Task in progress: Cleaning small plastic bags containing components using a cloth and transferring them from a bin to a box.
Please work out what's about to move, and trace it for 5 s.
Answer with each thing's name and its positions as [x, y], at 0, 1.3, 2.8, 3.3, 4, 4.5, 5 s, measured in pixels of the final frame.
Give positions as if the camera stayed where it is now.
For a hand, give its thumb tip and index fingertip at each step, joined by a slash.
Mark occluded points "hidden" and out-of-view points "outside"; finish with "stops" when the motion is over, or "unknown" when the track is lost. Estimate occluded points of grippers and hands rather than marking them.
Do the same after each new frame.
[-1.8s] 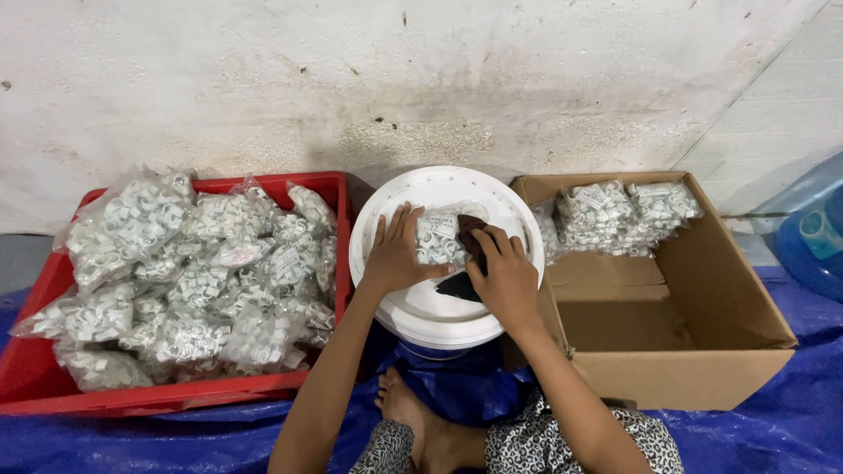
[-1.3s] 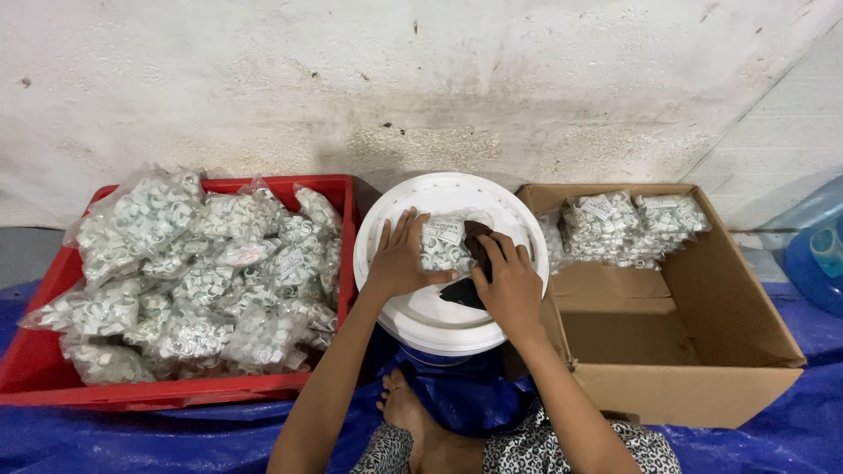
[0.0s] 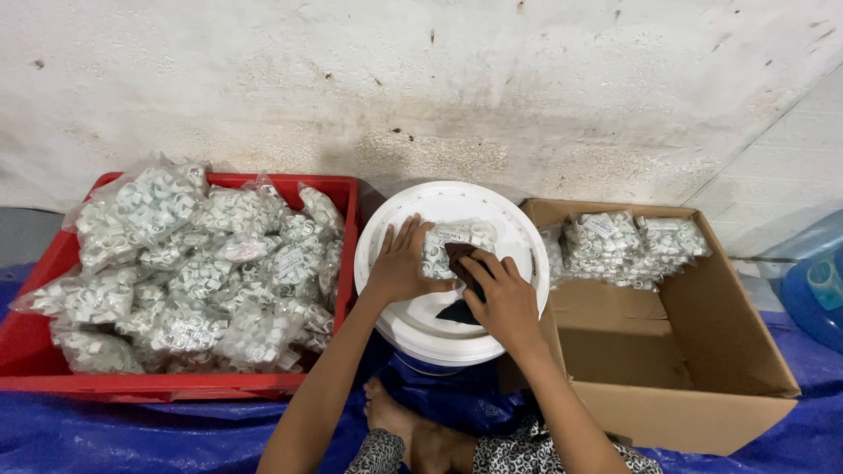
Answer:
right hand: [467, 286]/[462, 261] [480, 279]/[482, 251] [469, 289]/[465, 261] [472, 285]/[469, 261] [468, 288]/[464, 262] [468, 290]/[463, 264] [477, 284]/[479, 256]

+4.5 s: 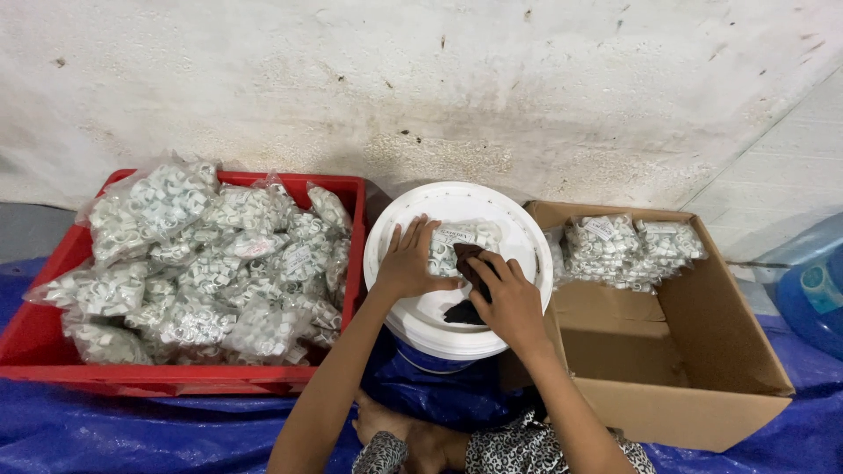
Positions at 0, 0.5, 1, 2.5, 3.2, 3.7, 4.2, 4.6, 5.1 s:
right hand: [475, 286]/[470, 260] [484, 280]/[485, 253] [486, 279]/[491, 251] [473, 282]/[467, 257] [476, 281]/[475, 256] [475, 280]/[471, 257] [473, 282]/[469, 259] [480, 277]/[484, 251] [483, 272]/[487, 247]

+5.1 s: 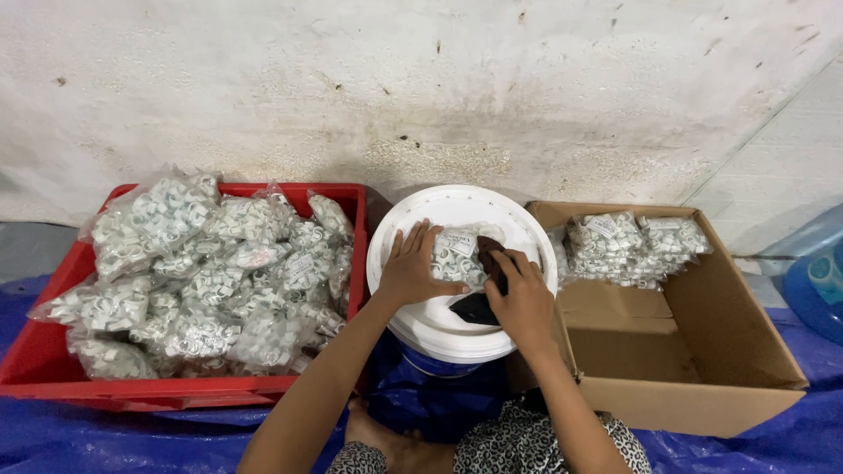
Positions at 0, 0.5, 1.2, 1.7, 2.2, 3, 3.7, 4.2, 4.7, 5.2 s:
dark cloth: [487, 276] [445, 281] [466, 281] [465, 283] [477, 281] [478, 288] [483, 291] [505, 291] [489, 288] [477, 283]
left hand: [469, 291]/[441, 228] [450, 289]/[439, 226] [464, 289]/[440, 226] [462, 291]/[439, 227] [466, 292]/[439, 227] [460, 272]/[427, 229] [464, 274]/[435, 232] [450, 269]/[437, 224] [458, 260]/[444, 221] [464, 286]/[439, 229]
right hand: [490, 279]/[494, 254] [447, 295]/[446, 265] [465, 295]/[469, 267] [462, 297]/[469, 268] [479, 290]/[484, 262] [482, 297]/[481, 272] [486, 302]/[483, 279] [509, 295]/[507, 270] [495, 297]/[486, 267] [479, 292]/[476, 261]

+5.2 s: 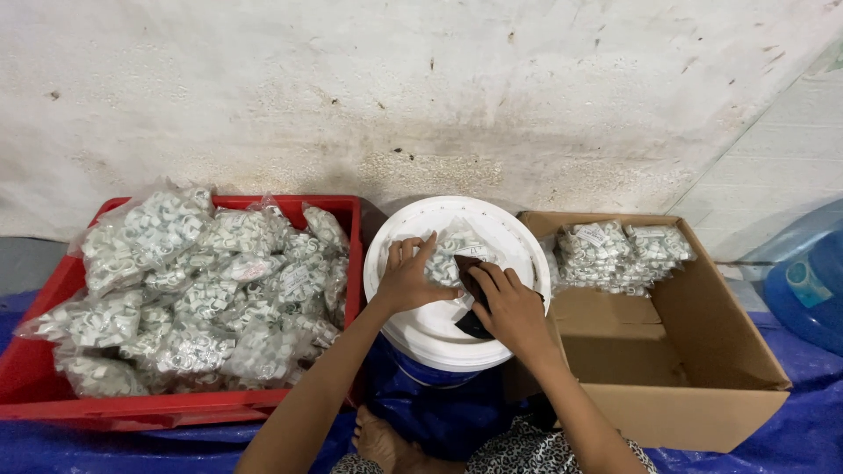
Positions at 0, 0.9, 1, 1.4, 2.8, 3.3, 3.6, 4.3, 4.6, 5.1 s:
left hand: [462, 293]/[435, 238] [463, 292]/[437, 236] [464, 291]/[438, 237] [460, 293]/[443, 238] [454, 296]/[413, 231] stops
right hand: [477, 298]/[472, 268] [481, 290]/[490, 261] [479, 291]/[483, 262] [481, 290]/[489, 261] [467, 299]/[461, 268] [467, 295]/[463, 263] [473, 294]/[467, 265] [472, 290]/[463, 265] [476, 285]/[475, 258] [486, 281]/[491, 252]

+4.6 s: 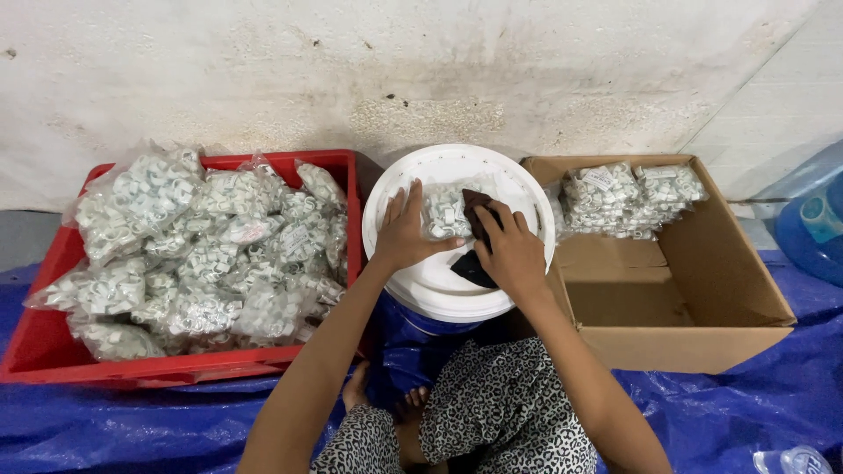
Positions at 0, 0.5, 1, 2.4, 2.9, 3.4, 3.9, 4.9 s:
clear bag of white clips: [453, 209] [453, 207] [455, 205] [455, 201] [470, 235] [469, 236] [459, 225] [457, 202]
dark cloth: [478, 233] [489, 228] [504, 231] [499, 239] [537, 223] [515, 216] [520, 210] [503, 225]
left hand: [462, 243]/[418, 183] [460, 237]/[418, 181] [430, 220]/[421, 181] [433, 209]/[419, 182] [427, 235]/[444, 222] [423, 236]/[444, 221] [419, 219]/[425, 196] [432, 216]/[427, 192]
right hand: [481, 238]/[479, 209] [492, 233]/[496, 203] [511, 221]/[518, 192] [484, 214]/[497, 195] [537, 225]/[545, 192] [516, 226]/[510, 189] [498, 221]/[489, 196] [475, 219]/[481, 193]

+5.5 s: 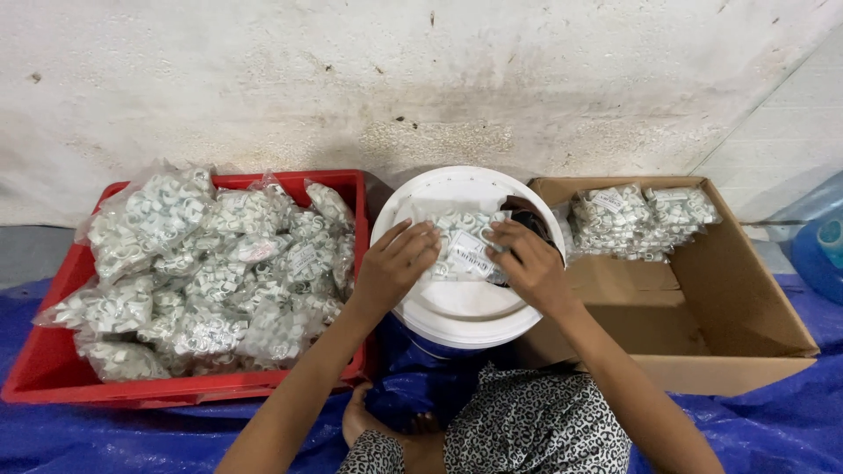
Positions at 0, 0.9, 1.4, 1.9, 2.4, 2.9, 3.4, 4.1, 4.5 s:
clear bag of white clips: [458, 245] [441, 224] [445, 236] [451, 236] [464, 231] [458, 231] [458, 231] [458, 229] [455, 235]
dark cloth: [520, 232] [520, 251] [484, 258] [473, 260] [450, 267] [469, 262] [477, 259] [464, 261] [482, 259]
left hand: [438, 246]/[436, 249] [423, 233]/[396, 211] [452, 263]/[422, 221] [450, 271]/[426, 225] [441, 272]/[434, 216] [450, 270]/[435, 214] stops
right hand: [483, 245]/[494, 252] [529, 240]/[533, 218] [481, 258]/[485, 225] [474, 262]/[471, 241] [451, 275]/[445, 258] [465, 266]/[462, 250] [475, 259]/[475, 243] [460, 268]/[458, 251] [482, 257]/[490, 239]

